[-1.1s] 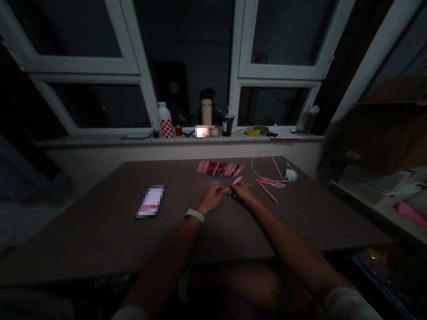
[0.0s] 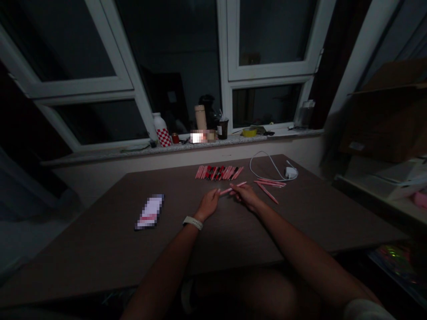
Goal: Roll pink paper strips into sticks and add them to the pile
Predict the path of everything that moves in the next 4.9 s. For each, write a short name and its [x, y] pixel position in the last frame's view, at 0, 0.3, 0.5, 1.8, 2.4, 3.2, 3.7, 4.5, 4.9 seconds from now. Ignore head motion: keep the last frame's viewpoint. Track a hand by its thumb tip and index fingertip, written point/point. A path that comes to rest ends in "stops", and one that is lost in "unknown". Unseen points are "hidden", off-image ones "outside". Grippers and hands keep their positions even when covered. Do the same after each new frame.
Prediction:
right hand: [230, 184]/[231, 191] [231, 185]/[230, 193] [231, 186]/[230, 193] [233, 182]/[234, 190] [234, 181]/[234, 189] [233, 184]/[234, 186] stops

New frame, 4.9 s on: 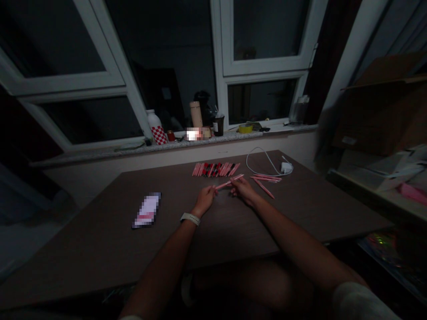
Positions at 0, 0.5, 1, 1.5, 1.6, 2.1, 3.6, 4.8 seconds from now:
pink pen front barrel: [222, 186] [216, 185] [214, 186] [214, 187] [214, 187] [212, 185] [214, 189] [214, 189]
white pen refill: hidden [228, 182] [228, 184] [229, 185] [229, 185] [230, 186] [225, 189] [222, 193]
left hand: [215, 185]/[217, 194] [212, 185]/[214, 186] [210, 185]/[212, 185] [211, 185]/[212, 185] [210, 185]/[212, 185] [210, 187]/[210, 186] [219, 196]/[217, 196] [222, 197]/[219, 195]

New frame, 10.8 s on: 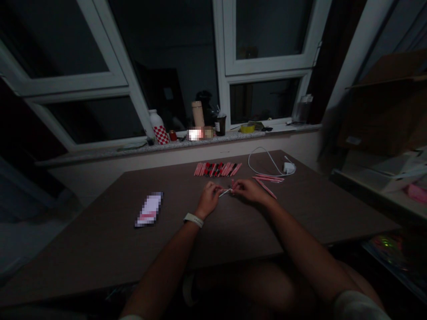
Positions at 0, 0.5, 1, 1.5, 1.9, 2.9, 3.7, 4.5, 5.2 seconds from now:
pink pen body: [233, 185] [233, 185] [232, 188] [232, 192] [233, 194] [234, 183] [234, 181] [234, 181] [231, 185]
right hand: [232, 192]/[233, 192] [231, 192]/[232, 192] [227, 192]/[229, 194] [227, 188]/[230, 197] [226, 187]/[229, 196] [231, 185]/[235, 180] [233, 182]/[231, 186] [232, 182]/[230, 184] [228, 185]/[227, 189]

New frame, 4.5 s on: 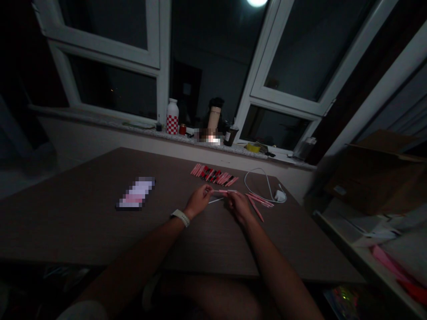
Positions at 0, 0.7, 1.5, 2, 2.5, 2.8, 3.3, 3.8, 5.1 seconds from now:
pink pen body: [230, 192] [227, 194] [224, 190] [229, 190] [230, 194] [228, 198] [226, 199] [224, 201] [234, 200]
left hand: [213, 191]/[213, 191] [214, 190]/[215, 189] [216, 193]/[218, 183] [210, 199]/[210, 199] [205, 195]/[208, 193] [210, 197]/[213, 194] [211, 194]/[210, 189] [213, 199]/[216, 198] [213, 200]/[213, 199]
right hand: [228, 192]/[225, 194] [224, 194]/[221, 197] [220, 196]/[220, 195] [224, 194]/[227, 192] [227, 196]/[227, 196] [228, 200]/[223, 198] [224, 201]/[220, 195] [222, 202]/[220, 200] [230, 203]/[229, 203]

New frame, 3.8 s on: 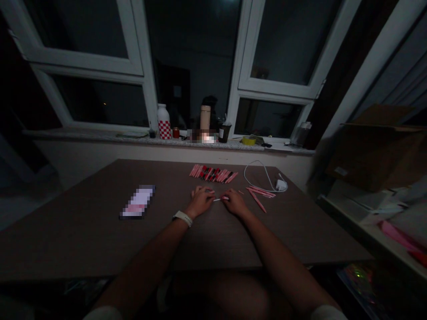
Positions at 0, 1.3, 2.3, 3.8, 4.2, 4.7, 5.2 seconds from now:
pink pen body: [225, 198] [234, 196] hidden hidden hidden hidden hidden
white pen refill: [217, 200] [222, 198] [224, 190] [221, 187] [222, 190] [220, 194] [221, 193]
left hand: [214, 198]/[217, 196] [214, 199]/[214, 198] [211, 191]/[212, 190] [210, 189]/[211, 189] [212, 191]/[213, 191] [216, 193]/[217, 194] [217, 193]/[219, 189]
right hand: [223, 200]/[221, 198] [231, 199]/[230, 200] [231, 192]/[229, 193] [230, 190]/[228, 185] [229, 192]/[226, 189] [221, 199]/[217, 195] [220, 198]/[217, 198]

